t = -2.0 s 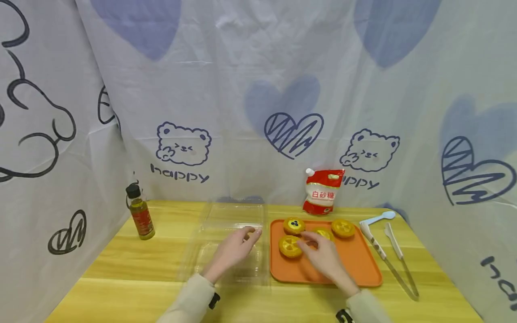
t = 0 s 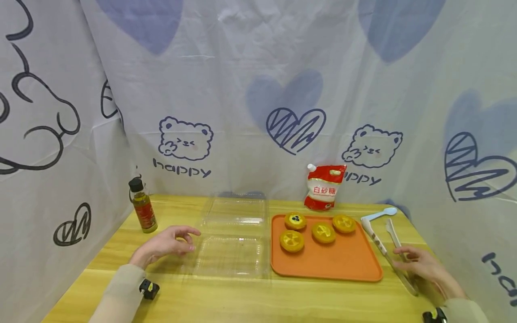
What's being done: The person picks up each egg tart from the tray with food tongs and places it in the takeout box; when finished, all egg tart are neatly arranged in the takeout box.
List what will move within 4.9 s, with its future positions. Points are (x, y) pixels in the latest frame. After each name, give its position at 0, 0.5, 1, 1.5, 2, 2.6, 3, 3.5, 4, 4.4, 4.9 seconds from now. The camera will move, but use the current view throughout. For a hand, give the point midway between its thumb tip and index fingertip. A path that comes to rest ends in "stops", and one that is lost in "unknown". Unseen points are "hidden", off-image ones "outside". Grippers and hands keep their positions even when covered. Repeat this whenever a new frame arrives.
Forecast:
white-tipped food tongs: (391, 252) (390, 250) (392, 242) (391, 236) (376, 230) (372, 234) (368, 237) (366, 238) (367, 238) (367, 238) (365, 234)
right hand: (386, 253) (383, 254) (387, 248) (385, 242) (373, 235) (373, 240) (369, 242) (366, 243) (368, 241) stops

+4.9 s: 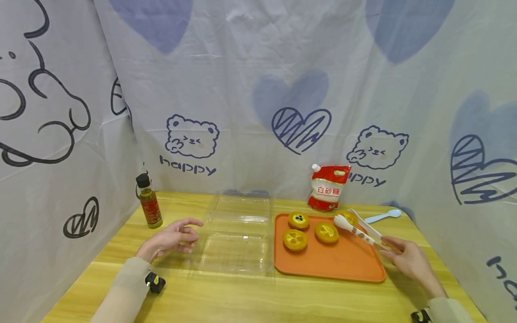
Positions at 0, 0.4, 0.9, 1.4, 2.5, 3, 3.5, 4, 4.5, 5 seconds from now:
white-tipped food tongs: (369, 235) (362, 231) (340, 227) (317, 228) (279, 230) (270, 235) (261, 233) (251, 235) (245, 236) (240, 237)
yellow egg tart: (346, 220) (338, 214) (316, 212) (292, 214) (254, 220) (245, 226) (237, 226) (228, 229) (221, 232) (217, 236)
right hand: (371, 240) (364, 236) (343, 233) (323, 232) (287, 234) (280, 237) (272, 236) (263, 235) (257, 236) (252, 235)

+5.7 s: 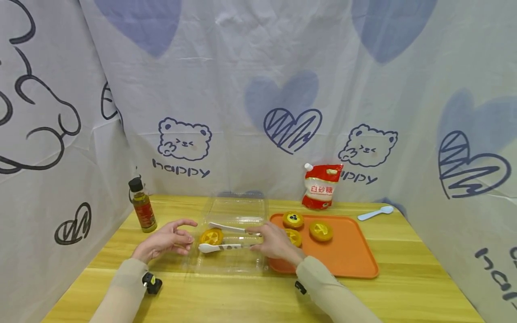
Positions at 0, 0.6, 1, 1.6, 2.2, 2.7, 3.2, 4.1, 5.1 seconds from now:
white-tipped food tongs: (234, 239) (240, 237) (239, 238) (238, 238) (239, 238) (238, 240) (238, 239) (242, 232) (276, 231)
right hand: (247, 236) (252, 235) (251, 235) (251, 236) (252, 236) (250, 238) (250, 236) (256, 232) (287, 234)

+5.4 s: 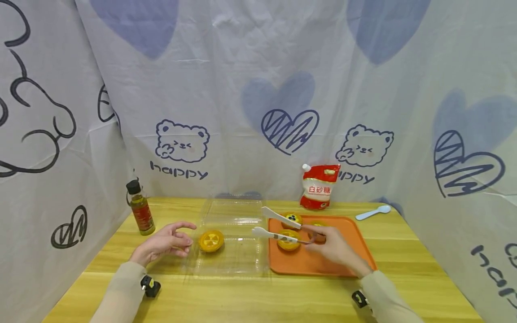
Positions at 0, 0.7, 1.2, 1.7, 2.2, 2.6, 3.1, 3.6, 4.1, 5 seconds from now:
white-tipped food tongs: (288, 231) (315, 230) (330, 231) (342, 233) (348, 235) (349, 236) (346, 239) (345, 238) (345, 239) (342, 233)
right hand: (298, 233) (322, 233) (335, 234) (346, 235) (352, 237) (353, 239) (350, 241) (349, 240) (349, 240) (347, 236)

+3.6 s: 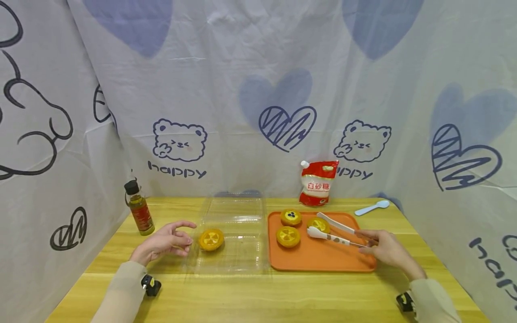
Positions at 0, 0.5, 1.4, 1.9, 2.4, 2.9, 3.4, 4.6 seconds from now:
white-tipped food tongs: (344, 234) (344, 235) (341, 229) (333, 226) (323, 226) (316, 227) (304, 227) (274, 237)
yellow egg tart: (318, 228) (319, 228) (314, 221) (307, 215) (297, 214) (289, 214) (278, 216) (248, 232)
right hand: (349, 236) (349, 236) (346, 231) (339, 229) (330, 228) (323, 229) (313, 230) (287, 238)

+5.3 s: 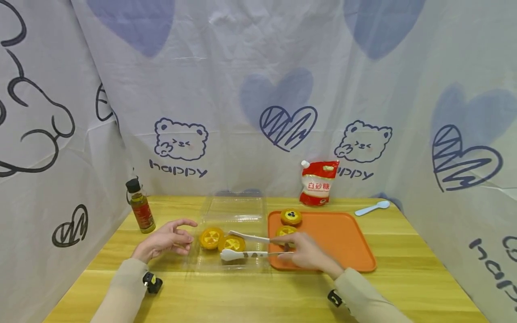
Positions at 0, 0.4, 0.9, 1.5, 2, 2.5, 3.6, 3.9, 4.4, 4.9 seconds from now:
white-tipped food tongs: (256, 247) (252, 248) (249, 251) (245, 250) (251, 247) (251, 248) (249, 250) (245, 251) (243, 250) (250, 248)
yellow egg tart: (232, 246) (228, 249) (224, 253) (222, 255) (223, 255) (221, 256) stops

